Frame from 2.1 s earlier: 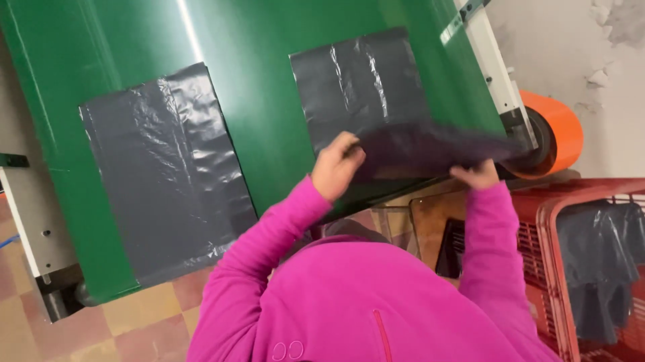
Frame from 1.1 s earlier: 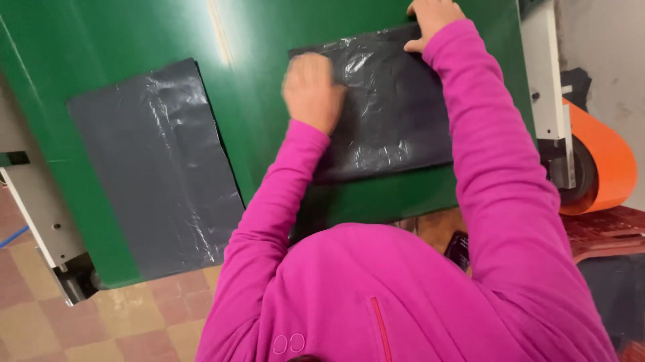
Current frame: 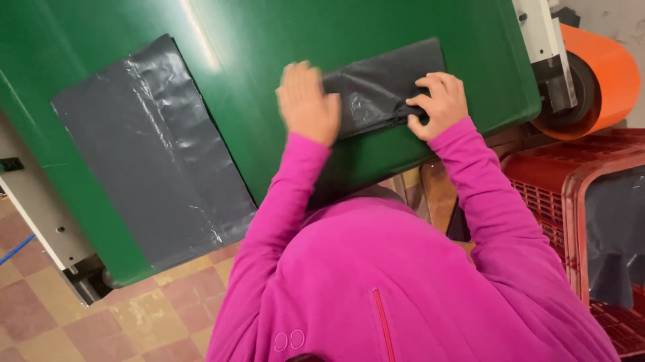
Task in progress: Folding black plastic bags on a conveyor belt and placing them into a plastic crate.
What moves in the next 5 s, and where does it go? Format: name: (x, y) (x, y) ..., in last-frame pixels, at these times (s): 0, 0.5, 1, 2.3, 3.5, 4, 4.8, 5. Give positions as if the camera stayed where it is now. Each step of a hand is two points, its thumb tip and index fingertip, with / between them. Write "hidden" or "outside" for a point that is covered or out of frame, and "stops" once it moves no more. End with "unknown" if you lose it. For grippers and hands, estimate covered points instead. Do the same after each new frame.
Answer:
black plastic bag: (378, 90) (378, 96) (363, 122) (333, 118) stops
black plastic bag: (153, 156) (153, 156) (153, 156) (160, 169) (106, 121) (101, 128) (103, 171) (125, 171)
left hand: (333, 99)/(316, 72) (367, 135)/(344, 89) (348, 162)/(343, 165) (155, 255)/(148, 249) (46, 130)/(21, 119) (29, 127)/(79, 114) (96, 206)/(87, 204) (128, 208)/(132, 204)
right hand: (415, 115)/(413, 105) (392, 95)/(411, 47) (366, 178)/(347, 165) (260, 221)/(262, 209) (122, 65)/(122, 49) (95, 83)/(86, 77) (148, 190)/(127, 181) (149, 215)/(129, 209)

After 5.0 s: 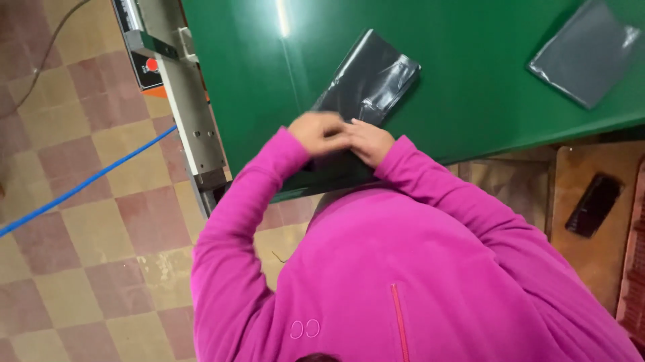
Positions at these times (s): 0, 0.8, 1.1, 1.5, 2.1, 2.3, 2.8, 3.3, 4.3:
black plastic bag: (587, 54) (587, 54) (578, 57) (566, 61) (607, 161) outside hidden hidden hidden
black plastic bag: (363, 88) (409, 91) (569, 63) (583, 63) (589, 152) outside outside outside hidden
black plastic bag: hidden hidden hidden hidden hidden hidden hidden (455, 168) (460, 28)
left hand: (338, 134)/(339, 131) (383, 88)/(377, 81) (516, 52)/(502, 45) (549, 45)/(530, 40) (562, 150)/(581, 135) outside outside outside (443, 92)/(446, 80)
right hand: (351, 147)/(338, 136) (416, 109)/(424, 101) (575, 73)/(612, 58) (591, 65)/(633, 49) (601, 163)/outside outside outside outside (584, 85)/(590, 59)

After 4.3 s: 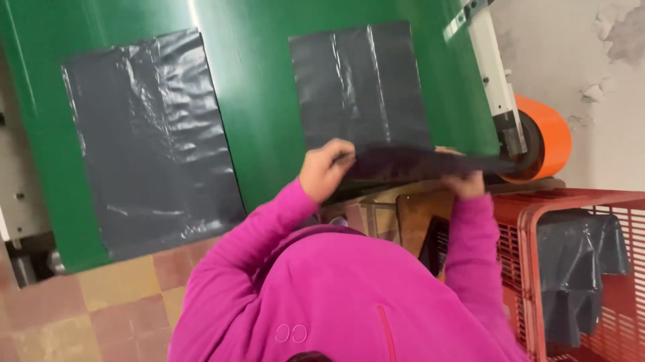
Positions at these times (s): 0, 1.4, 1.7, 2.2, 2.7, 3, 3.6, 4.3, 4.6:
black plastic bag: (365, 113) (374, 71) (391, 92) (401, 114) (393, 120) (383, 141) (350, 141) (329, 168) (329, 168)
black plastic bag: (151, 146) (151, 146) (151, 146) (151, 146) (151, 146) (151, 146) (151, 146) (151, 146) (175, 139)
left hand: (348, 160)/(351, 151) (364, 77)/(370, 76) (297, 77)/(336, 84) (385, 125)/(382, 94) (358, 158)/(351, 115) (352, 182)/(347, 178) (329, 137)/(316, 138) (75, 263)/(68, 260) (91, 256)/(91, 254)
right hand: (444, 169)/(448, 150) (397, 40)/(399, 31) (424, 103)/(426, 98) (406, 135)/(411, 125) (412, 119)/(440, 89) (365, 188)/(360, 165) (372, 144)/(360, 143) (234, 246)/(234, 235) (228, 241)/(240, 243)

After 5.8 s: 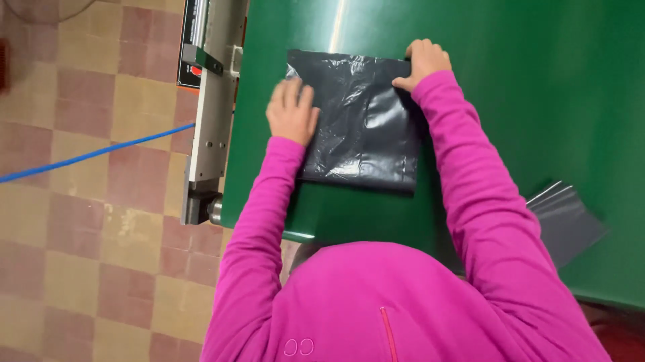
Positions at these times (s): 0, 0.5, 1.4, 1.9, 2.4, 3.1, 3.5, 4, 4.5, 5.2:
black plastic bag: (564, 223) (564, 223) (564, 223) (564, 223) (550, 224) (531, 224) (589, 325) hidden hidden hidden
black plastic bag: (355, 121) (345, 136) (364, 175) (371, 177) (524, 202) (483, 190) (553, 288) outside hidden hidden
left hand: (321, 113)/(315, 92) (265, 105)/(309, 104) (330, 171)/(328, 189) (356, 176)/(345, 167) (525, 210)/(518, 197) (509, 202)/(509, 191) (610, 354)/outside (528, 305)/(542, 303) (504, 296)/(479, 290) (469, 286)/(504, 285)
right hand: (396, 81)/(410, 56) (391, 152)/(387, 148) (354, 224)/(351, 212) (373, 213)/(378, 204) (568, 242)/(607, 248) (535, 230)/(601, 214) outside outside outside (548, 267)/(559, 257)

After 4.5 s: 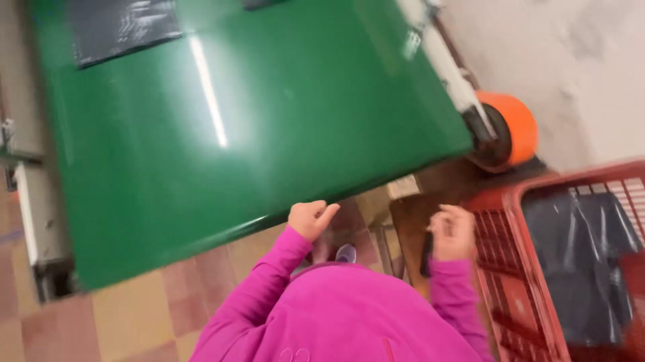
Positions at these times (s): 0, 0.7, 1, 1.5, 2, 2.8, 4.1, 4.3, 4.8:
black plastic bag: (262, 4) (262, 4) (328, 123) (256, 168) (264, 159) (257, 161) (270, 195) (269, 196) (269, 187)
left hand: (336, 205)/(320, 215) (327, 222)/(330, 196) (336, 206)/(342, 197) (240, 223)/(246, 209) (207, 166)/(210, 169) (246, 167)/(235, 153) (257, 227)/(232, 193) (245, 241)/(240, 230) (232, 196)/(244, 212)
right hand: (439, 218)/(447, 209) (399, 177)/(402, 165) (386, 194)/(386, 176) (347, 133)/(345, 115) (295, 119)/(300, 112) (268, 118)/(265, 100) (297, 201)/(303, 162) (281, 231)/(271, 199) (285, 211)/(284, 208)

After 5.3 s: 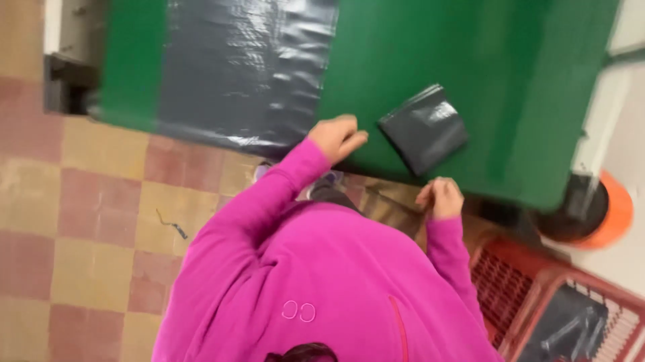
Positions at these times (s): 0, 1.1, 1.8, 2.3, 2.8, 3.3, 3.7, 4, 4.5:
black plastic bag: (424, 130) (424, 130) (424, 130) (424, 130) (424, 130) (424, 130) (424, 130) (424, 130) (410, 103)
black plastic bag: (245, 68) (291, 5) (279, 2) (270, 15) (263, 25) (277, 64) (288, 69) (378, 103) (405, 103)
left hand: (362, 138)/(345, 138) outside outside outside (199, 44)/(199, 28) (250, 30)/(247, 53) (272, 41)/(266, 24) (357, 85)/(356, 76) (396, 84)/(389, 75)
right hand: (429, 180)/(423, 183) (391, 26)/(364, 23) outside (317, 20)/(315, 14) (268, 70)/(265, 48) (283, 97)/(282, 89) (297, 96)/(296, 100) (391, 118)/(410, 117) (418, 111)/(440, 112)

